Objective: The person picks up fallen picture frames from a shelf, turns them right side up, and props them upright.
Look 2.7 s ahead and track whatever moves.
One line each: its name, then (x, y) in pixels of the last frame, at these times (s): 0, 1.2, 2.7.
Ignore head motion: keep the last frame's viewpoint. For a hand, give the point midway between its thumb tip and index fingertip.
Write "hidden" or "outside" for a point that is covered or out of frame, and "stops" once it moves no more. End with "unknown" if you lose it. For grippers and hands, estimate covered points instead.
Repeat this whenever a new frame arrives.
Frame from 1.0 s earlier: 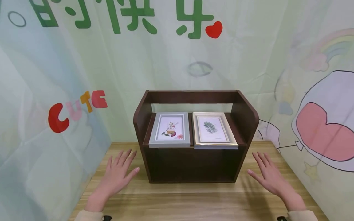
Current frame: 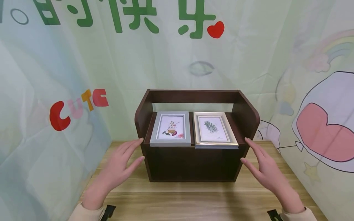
left hand: (138, 148) (154, 128) (151, 127)
right hand: (236, 148) (190, 124) (180, 127)

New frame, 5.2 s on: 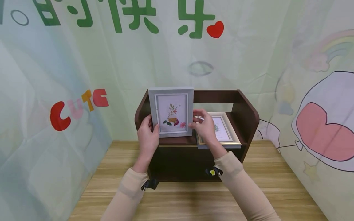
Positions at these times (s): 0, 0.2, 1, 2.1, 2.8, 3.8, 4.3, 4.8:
gray picture frame with flower print: (172, 113) (172, 113) (174, 111) (174, 109) (174, 109) (175, 110) (177, 111) (179, 112)
left hand: (150, 119) (150, 119) (153, 122) (158, 126) (162, 127) (166, 129) (171, 132) (174, 134)
right hand: (184, 117) (184, 117) (186, 111) (192, 101) (184, 97) (169, 96) (172, 96) (173, 98)

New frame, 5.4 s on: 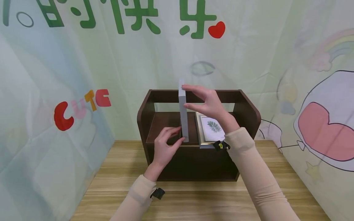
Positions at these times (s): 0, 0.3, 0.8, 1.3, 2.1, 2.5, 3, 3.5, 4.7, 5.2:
gray picture frame with flower print: (183, 111) (183, 111) (183, 112) (182, 111) (177, 112) (176, 113) stops
left hand: (176, 133) (174, 132) (173, 133) (171, 132) (157, 130) (155, 130) (153, 129) (153, 129) (168, 122) (172, 124)
right hand: (178, 98) (177, 98) (176, 98) (175, 98) (166, 99) (162, 99) (161, 99) (161, 99) (172, 100) (171, 102)

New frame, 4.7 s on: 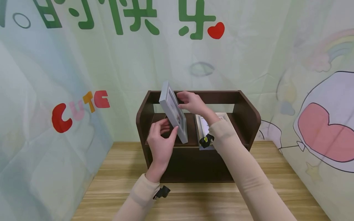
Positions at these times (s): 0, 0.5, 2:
left hand: (168, 123) (171, 126) (153, 119)
right hand: (171, 101) (171, 103) (181, 106)

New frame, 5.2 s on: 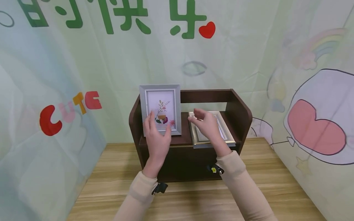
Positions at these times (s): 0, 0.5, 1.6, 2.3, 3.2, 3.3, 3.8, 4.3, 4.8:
gold picture frame with leaf print: (211, 128) (211, 128) (210, 128) (209, 126) (208, 118) (208, 117) (208, 114) (207, 112) (208, 111)
left hand: (156, 117) (175, 121) (189, 131) (188, 129) (185, 126) (185, 125) (184, 121) (183, 119) (184, 117)
right hand: (184, 113) (204, 114) (216, 124) (217, 123) (219, 115) (219, 115) (219, 113) stops

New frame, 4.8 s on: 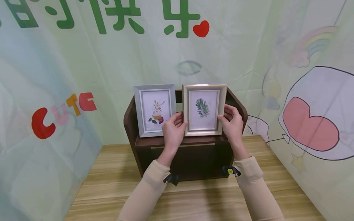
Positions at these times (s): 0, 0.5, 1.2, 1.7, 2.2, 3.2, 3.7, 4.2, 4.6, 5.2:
left hand: (179, 117) (179, 116) (180, 118) (181, 119) (183, 120) (188, 122) (189, 122) (192, 124) (196, 126) (201, 127)
right hand: (214, 110) (214, 110) (214, 110) (215, 105) (214, 99) (205, 91) (199, 93) (197, 94) (200, 94) (205, 92)

